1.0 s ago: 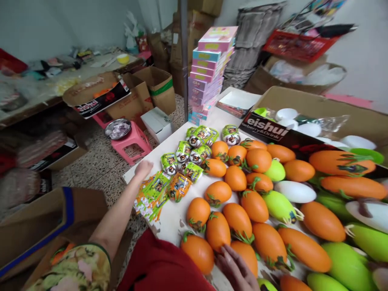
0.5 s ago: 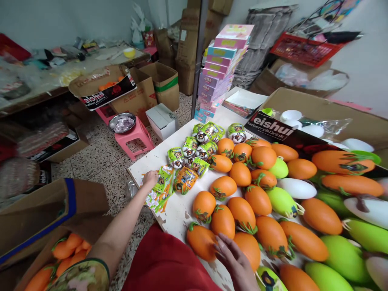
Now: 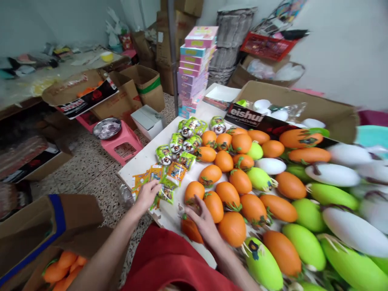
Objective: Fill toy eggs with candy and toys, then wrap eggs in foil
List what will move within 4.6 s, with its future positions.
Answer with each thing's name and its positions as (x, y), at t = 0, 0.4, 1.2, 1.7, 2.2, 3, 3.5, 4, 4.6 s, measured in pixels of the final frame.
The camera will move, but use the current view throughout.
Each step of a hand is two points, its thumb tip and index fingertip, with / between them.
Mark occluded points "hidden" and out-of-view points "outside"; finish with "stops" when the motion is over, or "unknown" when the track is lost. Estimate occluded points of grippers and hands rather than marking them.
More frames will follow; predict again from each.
green printed wrapper sleeve: (165, 192) (199, 209) (214, 216) (216, 206) (218, 205) (203, 208) (200, 216) (201, 207) (203, 226)
white toy egg: hidden outside outside outside outside (214, 225) (205, 236) (204, 232) (199, 252)
left hand: (160, 185)/(159, 191) (192, 206)/(188, 203) (205, 202)/(201, 200) (207, 196)/(206, 194) (206, 194)/(205, 191) (209, 199)/(204, 200) (214, 204)/(204, 208) (196, 215)/(196, 206) (196, 234)/(199, 225)
right hand: (187, 207)/(189, 197) (202, 204)/(200, 210) (356, 207)/(386, 208) unknown

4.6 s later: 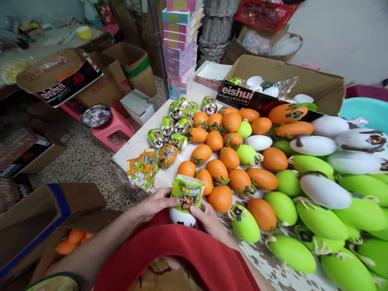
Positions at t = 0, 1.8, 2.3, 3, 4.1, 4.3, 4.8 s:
green printed wrapper sleeve: (188, 193) hidden hidden (201, 95) stops
white toy egg: (184, 213) hidden hidden (199, 102) stops
orange printed wrapper sleeve: (149, 160) (149, 160) (149, 160) (149, 160) (147, 161) (141, 161) (168, 179)

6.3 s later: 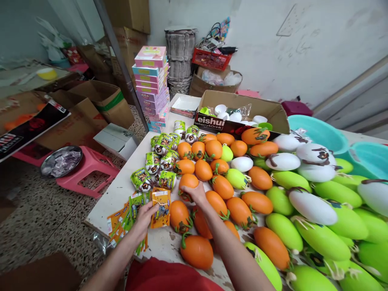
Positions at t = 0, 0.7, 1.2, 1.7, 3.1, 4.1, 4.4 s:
orange printed wrapper sleeve: (160, 209) (184, 244) (196, 251) (202, 259) (187, 189) (194, 187) (194, 187)
orange toy egg: (189, 186) (192, 254) (192, 271) (197, 276) (187, 191) (194, 189) (194, 189)
green printed wrapper sleeve: (137, 204) (137, 204) (137, 204) (137, 204) (138, 206) (139, 213) (163, 238)
left hand: (161, 202)/(162, 200) (194, 232)/(193, 230) (189, 251)/(190, 235) (197, 281)/(200, 255) (136, 206)/(132, 212) (133, 217)/(131, 214) (161, 234)/(159, 221)
right hand: (183, 185)/(190, 178) (198, 283)/(189, 235) outside/(192, 247) (206, 282)/(194, 249) (188, 187)/(190, 186) (178, 234)/(183, 218) (170, 238)/(170, 235)

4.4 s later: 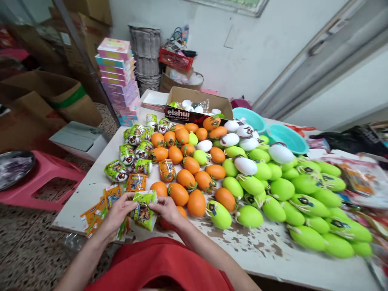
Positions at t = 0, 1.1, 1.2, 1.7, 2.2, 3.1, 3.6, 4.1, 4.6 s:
green printed wrapper sleeve: (144, 209) (171, 181) (170, 184) (181, 194) (177, 192) (171, 194) (180, 186) (186, 194) (183, 201)
white toy egg: (246, 166) (246, 161) (245, 163) (198, 200) (196, 201) (181, 204) (182, 205) (180, 215) (179, 218)
left hand: (140, 202)/(138, 196) (170, 177)/(166, 175) (169, 180)/(164, 176) (181, 182)/(178, 184) (177, 187)/(178, 181) (174, 184)/(172, 186) (177, 175)/(174, 167) (180, 205)/(183, 195) (178, 208)/(179, 203)
right hand: (149, 202)/(150, 204) (241, 167)/(254, 158) (239, 167)/(253, 160) (210, 188)/(199, 188) (206, 191)/(192, 191) (189, 203)/(183, 201) (187, 206)/(180, 193) (188, 203)/(178, 197) (187, 211)/(179, 199)

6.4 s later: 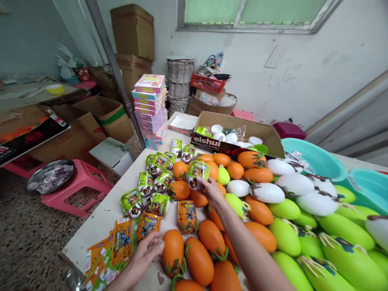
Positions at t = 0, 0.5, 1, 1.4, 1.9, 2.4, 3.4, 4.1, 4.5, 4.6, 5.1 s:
green printed wrapper sleeve: (198, 171) (182, 151) (177, 150) stops
white toy egg: (196, 179) (180, 158) stops
orange printed wrapper sleeve: (122, 240) (120, 245) (114, 244) (113, 254) (145, 258) (164, 230) (145, 217) (157, 218) (154, 237) (155, 239) (162, 255)
orange toy egg: (179, 190) (179, 190) (179, 190) (179, 190) (179, 190) (179, 190) (177, 189) (187, 201) (176, 242) (176, 252) (168, 279)
left hand: (164, 242)/(165, 235) (115, 238)/(108, 246) (111, 238)/(109, 244) (110, 249)/(108, 257) (139, 247)/(128, 261) (160, 222)/(160, 229) (144, 216)/(146, 205) (153, 210)/(154, 207) (160, 224)/(164, 220) (162, 231)/(166, 227) (174, 250)/(175, 251)
right hand: (197, 176)/(198, 176) (186, 155)/(187, 159) (194, 220)/(198, 215) (147, 266)/(153, 250) (165, 247)/(168, 252) (174, 222)/(175, 226) (173, 196)/(172, 186) (190, 196)/(197, 189) (189, 246)/(187, 234) (187, 257)/(183, 241) (174, 290)/(168, 250)

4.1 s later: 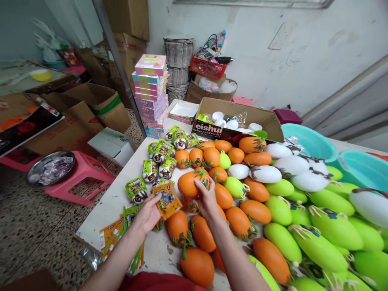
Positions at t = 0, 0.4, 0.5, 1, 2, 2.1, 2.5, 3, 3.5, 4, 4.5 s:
orange printed wrapper sleeve: (166, 200) (166, 215) (167, 217) (175, 229) (197, 262) (198, 264) (195, 269) (198, 188) (181, 178) (182, 180) (182, 183)
orange toy egg: (193, 184) (185, 219) (186, 228) (182, 249) outside outside (193, 282) (196, 194) (182, 181) (183, 182) (182, 186)
green printed wrapper sleeve: (131, 217) (131, 217) (131, 217) (131, 217) (131, 217) (131, 217) (131, 217) (131, 217) (129, 223) (126, 226) (124, 235)
left hand: (162, 193)/(162, 190) (171, 204)/(173, 200) (173, 210)/(176, 206) (186, 224)/(186, 226) (197, 284)/(199, 255) (196, 288)/(198, 262) (193, 290)/(196, 257) (123, 213)/(120, 213) (126, 220)/(123, 227) (117, 222)/(118, 228) (118, 227)/(119, 233)
right hand: (196, 179)/(202, 173) (199, 221)/(195, 212) (198, 230)/(192, 218) (189, 256)/(179, 226) (208, 283)/(194, 259) (209, 289)/(194, 265) outside/(193, 262) (198, 192)/(197, 191) (180, 176)/(183, 179) (183, 182)/(188, 176) (149, 245)/(152, 233)

